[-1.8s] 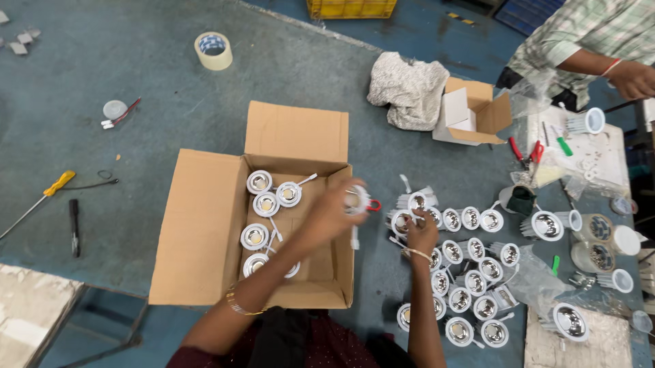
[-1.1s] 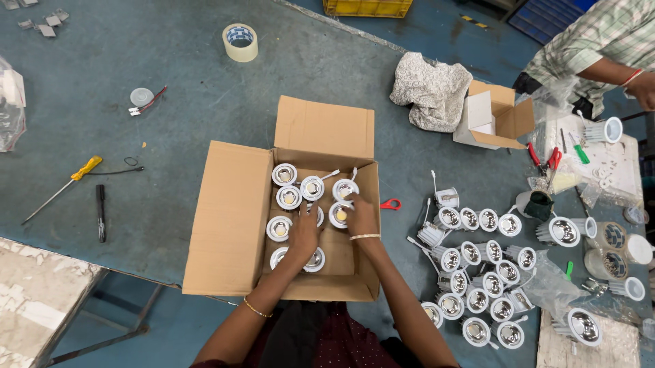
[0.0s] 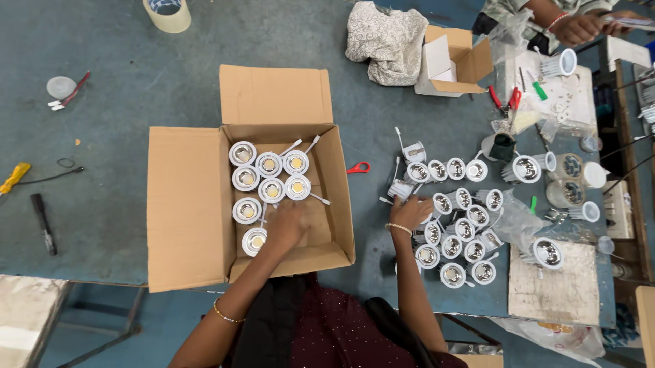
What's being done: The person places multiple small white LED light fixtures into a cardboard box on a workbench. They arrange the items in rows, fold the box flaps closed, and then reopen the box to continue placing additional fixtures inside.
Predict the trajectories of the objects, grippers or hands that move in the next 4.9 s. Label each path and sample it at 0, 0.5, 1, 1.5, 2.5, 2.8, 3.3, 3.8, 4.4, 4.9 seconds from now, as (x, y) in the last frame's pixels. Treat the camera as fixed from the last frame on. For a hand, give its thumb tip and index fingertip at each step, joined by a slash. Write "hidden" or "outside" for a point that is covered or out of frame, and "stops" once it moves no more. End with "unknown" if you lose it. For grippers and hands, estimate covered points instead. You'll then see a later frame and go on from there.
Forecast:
white LED light fixture: (403, 191) (331, 211) (312, 237) stops
white LED light fixture: (408, 268) (408, 268) (408, 268) (407, 270) (285, 212) stops
white LED light fixture: hidden (421, 211) (421, 211) (421, 211) (421, 211) (421, 211) (417, 212) (347, 206) (317, 214) (316, 215)
left hand: (306, 227)/(300, 206) (285, 253)/(290, 231) (289, 251)/(303, 225) (293, 249)/(299, 230) (280, 233)/(283, 223) (281, 234)/(281, 219) (284, 220)/(285, 219) (292, 229)/(272, 203) (271, 238)/(276, 227) (279, 207)/(275, 197)
right hand: (395, 194)/(411, 195) (331, 224)/(335, 216) (324, 253)/(319, 252) (404, 285)/(399, 254) (288, 221)/(292, 215) (326, 211)/(323, 204) (416, 222)/(426, 197) (338, 217)/(357, 194) (299, 221)/(328, 196) (398, 206)/(402, 199)

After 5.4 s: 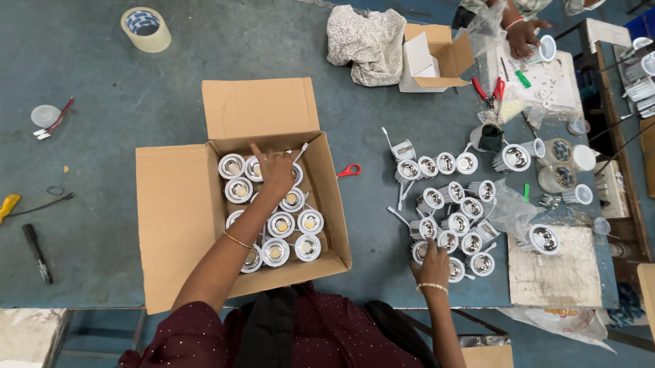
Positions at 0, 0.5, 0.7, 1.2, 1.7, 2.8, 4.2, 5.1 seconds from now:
white LED light fixture: (293, 174) (288, 166) (286, 158) (276, 156) stops
white LED light fixture: (422, 251) (408, 240) (372, 206) (299, 165) (291, 165) (295, 168) (286, 181) (286, 181)
white LED light fixture: (426, 228) (426, 228) (426, 228) (426, 228) (426, 228) (426, 228) (411, 216) (397, 230)
left hand: (289, 174)/(284, 158) (286, 157)/(279, 158) (284, 148)/(276, 149) (278, 143)/(265, 149) (280, 144)/(265, 153) (265, 159)/(260, 155) (316, 225)/(315, 205) (323, 232)/(320, 209)
right hand: (410, 266)/(430, 238) (395, 252)/(417, 228) (365, 229)/(382, 192) (294, 183)/(308, 157) (283, 178)/(305, 157) (301, 167)/(309, 164) (395, 221)/(416, 205) (385, 226)/(406, 219)

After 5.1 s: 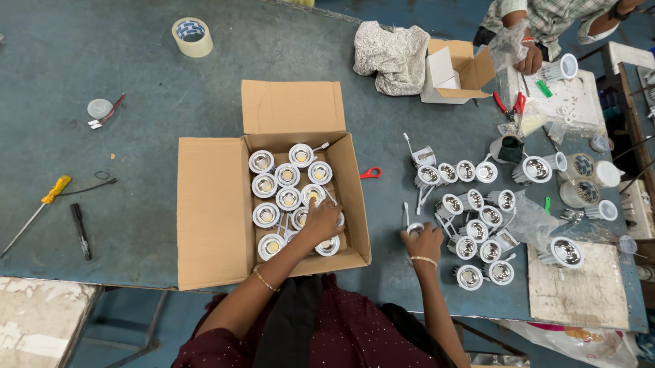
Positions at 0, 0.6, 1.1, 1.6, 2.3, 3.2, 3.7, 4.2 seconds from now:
left hand: (342, 231)/(340, 209) (344, 227)/(334, 202) (341, 214)/(323, 179) (339, 216)/(312, 183) (339, 215)/(315, 183) (355, 282)/(355, 256) (342, 284)/(347, 270) (346, 286)/(347, 267)
right hand: (403, 230)/(424, 224) (331, 163)/(329, 152) (318, 157)/(322, 142) (309, 171)/(318, 153) (329, 183)/(332, 172) (329, 186)/(329, 187) (341, 190)/(339, 187) (342, 194)/(341, 192)

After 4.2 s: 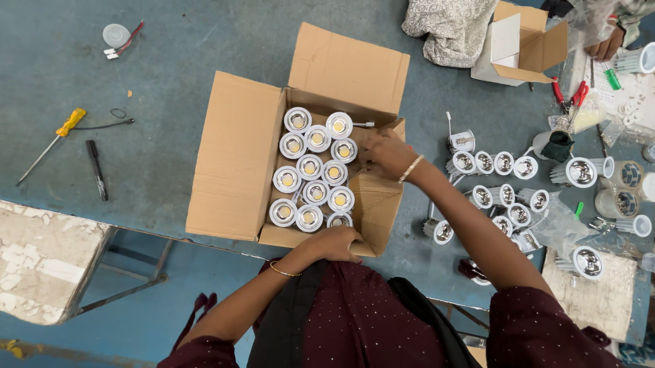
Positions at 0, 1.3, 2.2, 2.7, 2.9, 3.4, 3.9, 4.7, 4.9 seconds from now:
white LED light fixture: (440, 231) (440, 231) (440, 231) (440, 231) (440, 231) (444, 230) (409, 181) (370, 180) (370, 180)
left hand: (357, 262)/(360, 243) (365, 266)/(362, 251) (358, 268)/(349, 248) (356, 236)/(357, 228) (336, 233)/(336, 210) (333, 207)/(330, 208) (337, 214)/(337, 207) (328, 203)/(327, 195) (329, 199)/(329, 193)
right hand: (369, 169)/(367, 167) (360, 193)/(361, 192) (412, 197)/(410, 194) (430, 233)/(430, 220) (399, 234)/(403, 217) (426, 228)/(445, 209) (400, 189)/(418, 166) (450, 195)/(468, 186) (468, 255)/(504, 256)

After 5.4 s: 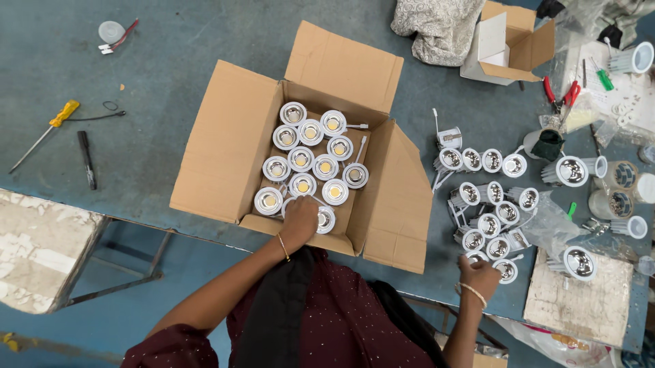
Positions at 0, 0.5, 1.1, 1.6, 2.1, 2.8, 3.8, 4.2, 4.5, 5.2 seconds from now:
white LED light fixture: (475, 263) (354, 219) (342, 225) stops
white LED light fixture: (468, 194) (468, 194) (468, 194) (466, 194) (455, 154) (369, 144) (363, 143) stops
left hand: (315, 219)/(312, 213) (309, 212)/(309, 211) (312, 207)/(306, 199) (311, 202)/(301, 186) (302, 199)/(302, 185) (272, 210)/(271, 191) (293, 174)/(286, 153) (295, 175)/(287, 156) (303, 173)/(287, 155) (298, 139)/(295, 150)
right hand: (459, 255)/(474, 264) (341, 234)/(353, 201) (362, 220)/(363, 200) (455, 178)/(473, 185) (441, 165)/(473, 146) (368, 160)/(358, 131) (333, 138)/(327, 112) (329, 125)/(325, 115) (315, 130)/(314, 114) (300, 114)/(301, 109)

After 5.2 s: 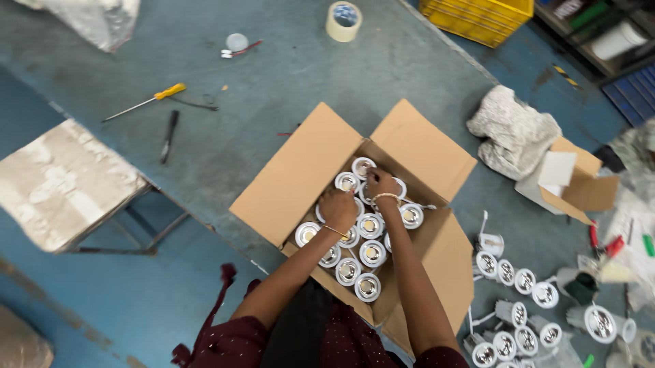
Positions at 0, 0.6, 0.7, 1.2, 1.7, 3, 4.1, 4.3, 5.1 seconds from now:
white LED light fixture: hidden (377, 202) (385, 213) (389, 213) (389, 213) (389, 213) (389, 213) (389, 213) hidden
left hand: (353, 189)/(344, 197) (342, 190)/(339, 189) (340, 185)/(336, 187) (345, 193)/(329, 193) (334, 249)/(336, 238) (440, 214)/(449, 217) (436, 230)/(444, 220) (436, 228)/(445, 218) (416, 246)/(425, 242)
right hand: (364, 168)/(365, 163) (372, 193)/(376, 181) (377, 223)/(384, 211) (414, 318)/(432, 316) (460, 284)/(452, 274) (427, 233)/(439, 223) (427, 251)/(430, 238) (432, 264)/(433, 256) (408, 263)/(414, 269)

